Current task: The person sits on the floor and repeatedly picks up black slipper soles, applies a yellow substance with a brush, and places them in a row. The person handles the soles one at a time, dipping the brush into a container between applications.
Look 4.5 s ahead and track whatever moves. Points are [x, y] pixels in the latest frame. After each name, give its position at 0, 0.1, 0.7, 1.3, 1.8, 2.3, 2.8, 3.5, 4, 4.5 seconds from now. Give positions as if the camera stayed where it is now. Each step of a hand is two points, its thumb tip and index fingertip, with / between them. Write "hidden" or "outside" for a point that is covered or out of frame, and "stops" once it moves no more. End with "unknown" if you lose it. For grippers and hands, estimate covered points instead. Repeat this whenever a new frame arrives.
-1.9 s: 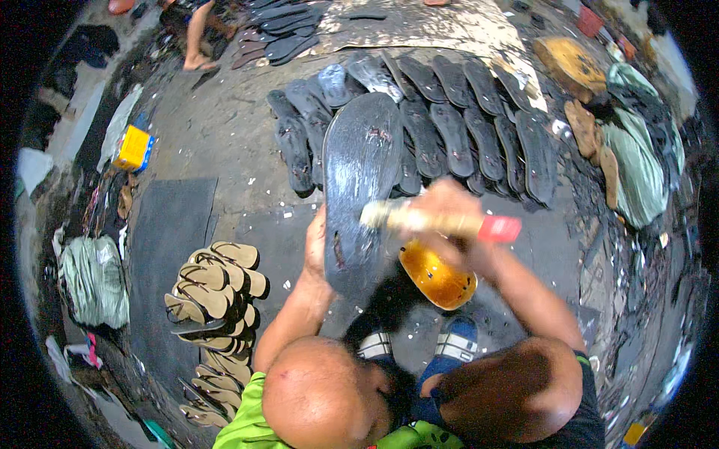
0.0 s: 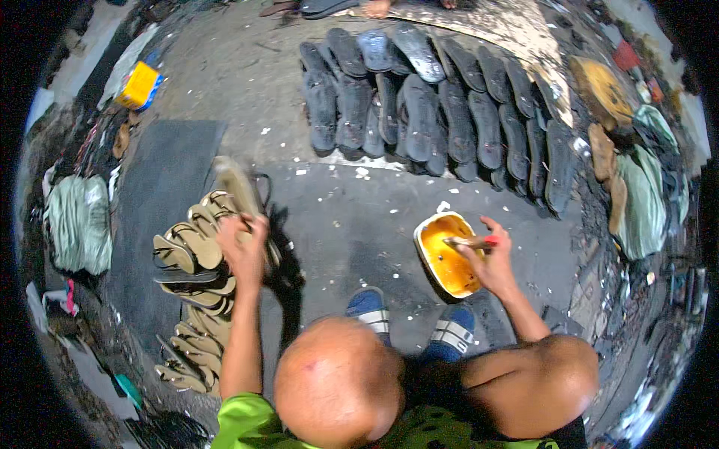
wooden brush with red tip: [472, 241] [464, 242] [513, 276] [498, 282] [560, 192] [568, 177] [506, 258] [501, 252] [472, 303] [559, 159]
black-soled tan flip-flop: [243, 204] [304, 205] [344, 244] [381, 291] [471, 222] [519, 238] [534, 197] [530, 174] [527, 177] [529, 214]
left hand: [257, 221]/[250, 230] [306, 244]/[296, 250] [324, 234]/[340, 228] [378, 317]/[382, 297] [394, 202]/[420, 188] [433, 206]/[458, 191] [414, 168]/[452, 164] [400, 140]/[442, 137] [434, 132]/[472, 139] [443, 164]/[469, 153]
right hand: [468, 248]/[476, 237] [460, 251]/[470, 235] [497, 281]/[498, 274] [489, 293]/[493, 290] [548, 185]/[529, 173] [534, 179]/[537, 170] [486, 254]/[494, 242] [466, 252]/[471, 250] [465, 286]/[467, 268] [520, 165]/[524, 147]

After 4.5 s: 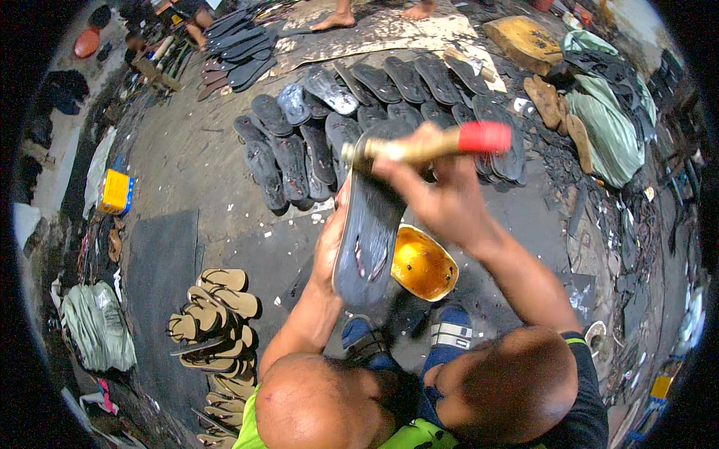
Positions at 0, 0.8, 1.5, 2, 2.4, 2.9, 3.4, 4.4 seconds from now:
wooden brush with red tip: [427, 146] [389, 304] [485, 183] [452, 212] [415, 256] [478, 278] [490, 241] [475, 145]
black-soled tan flip-flop: [371, 219] [310, 186] [243, 133] [247, 130] stops
black-soled tan flip-flop: [297, 287] [297, 287] [297, 287] [297, 287] [301, 281] [346, 280] [306, 264] [365, 233]
left hand: [340, 198]/[366, 177] [281, 169]/[306, 150] [234, 125]/[242, 129] [286, 239]/[282, 238] [339, 323]/[325, 309] [366, 304]/[358, 286] [312, 253]/[329, 237] [314, 233]/[341, 207]
right hand: [385, 173]/[386, 155] [374, 286]/[367, 273] [475, 180]/[478, 180] [441, 219]/[440, 215] [419, 259]/[424, 250] [464, 289]/[472, 282] [479, 248]/[473, 242] [427, 160]/[423, 146]

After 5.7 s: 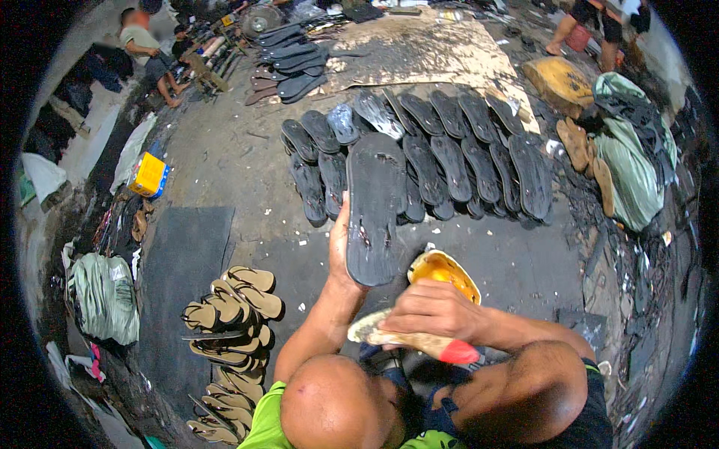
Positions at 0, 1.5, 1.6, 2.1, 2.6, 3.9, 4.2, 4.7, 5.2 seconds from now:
wooden brush with red tip: [413, 339] [476, 222] [449, 277] [560, 244] [553, 250] [456, 268] [459, 288] [501, 309] [507, 182]
black-soled tan flip-flop: [374, 209] [422, 181] [415, 157] [486, 103] hidden hidden [478, 120] stops
black-soled tan flip-flop: hidden hidden hidden hidden hidden [311, 333] [375, 337] [368, 333] [418, 244]
left hand: [349, 193]/[382, 183] [388, 162]/[414, 159] [387, 140]/[411, 137] [474, 89]/[480, 96] [461, 134]/[459, 142] [301, 378]/[287, 365] [377, 363]/[370, 341] [361, 337]/[362, 321] [391, 238]/[408, 217]
right hand: [401, 326]/[388, 312] [446, 235]/[449, 230] [430, 270]/[431, 268] [554, 237]/[550, 239] [552, 246]/[548, 244] [455, 276]/[465, 253] [456, 290]/[466, 274] [495, 314]/[499, 310] [481, 181]/[471, 178]

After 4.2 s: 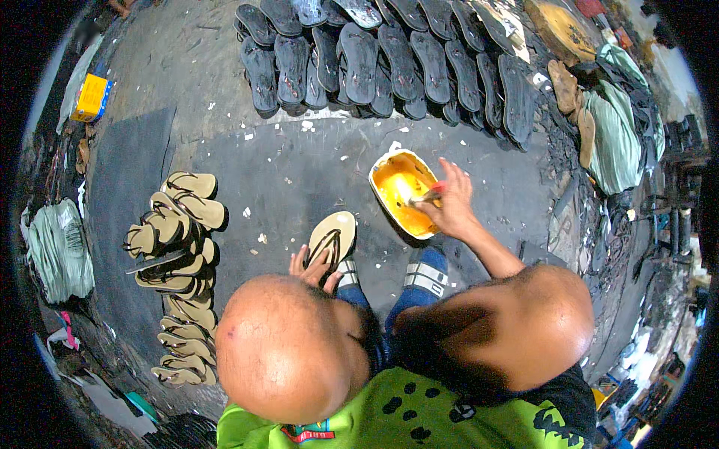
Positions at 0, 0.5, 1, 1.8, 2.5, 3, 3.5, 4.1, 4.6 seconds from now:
wooden brush with red tip: [427, 195] [473, 226] [519, 84] [499, 95] [499, 136] [472, 108] [434, 177] [454, 215] [503, 23]
black-soled tan flip-flop: [330, 245] [323, 240] [401, 132] [397, 128] [377, 100] [365, 97] [306, 71] [341, 79] [404, 126]
left hand: [334, 275]/[326, 250] [315, 245]/[317, 226] [369, 119]/[389, 98] [368, 106]/[382, 79] [328, 94]/[363, 76] [314, 76]/[363, 66] [259, 58]/[307, 34] [305, 59]/[349, 48] [380, 97]/[391, 80]
right hand: [425, 197]/[436, 181] [466, 230]/[470, 226] [492, 72]/[476, 68] [446, 100]/[448, 80] [465, 126]/[470, 112] [422, 122]/[428, 106] [387, 187]/[396, 171] [399, 208]/[395, 187] [475, 37]/[476, 30]

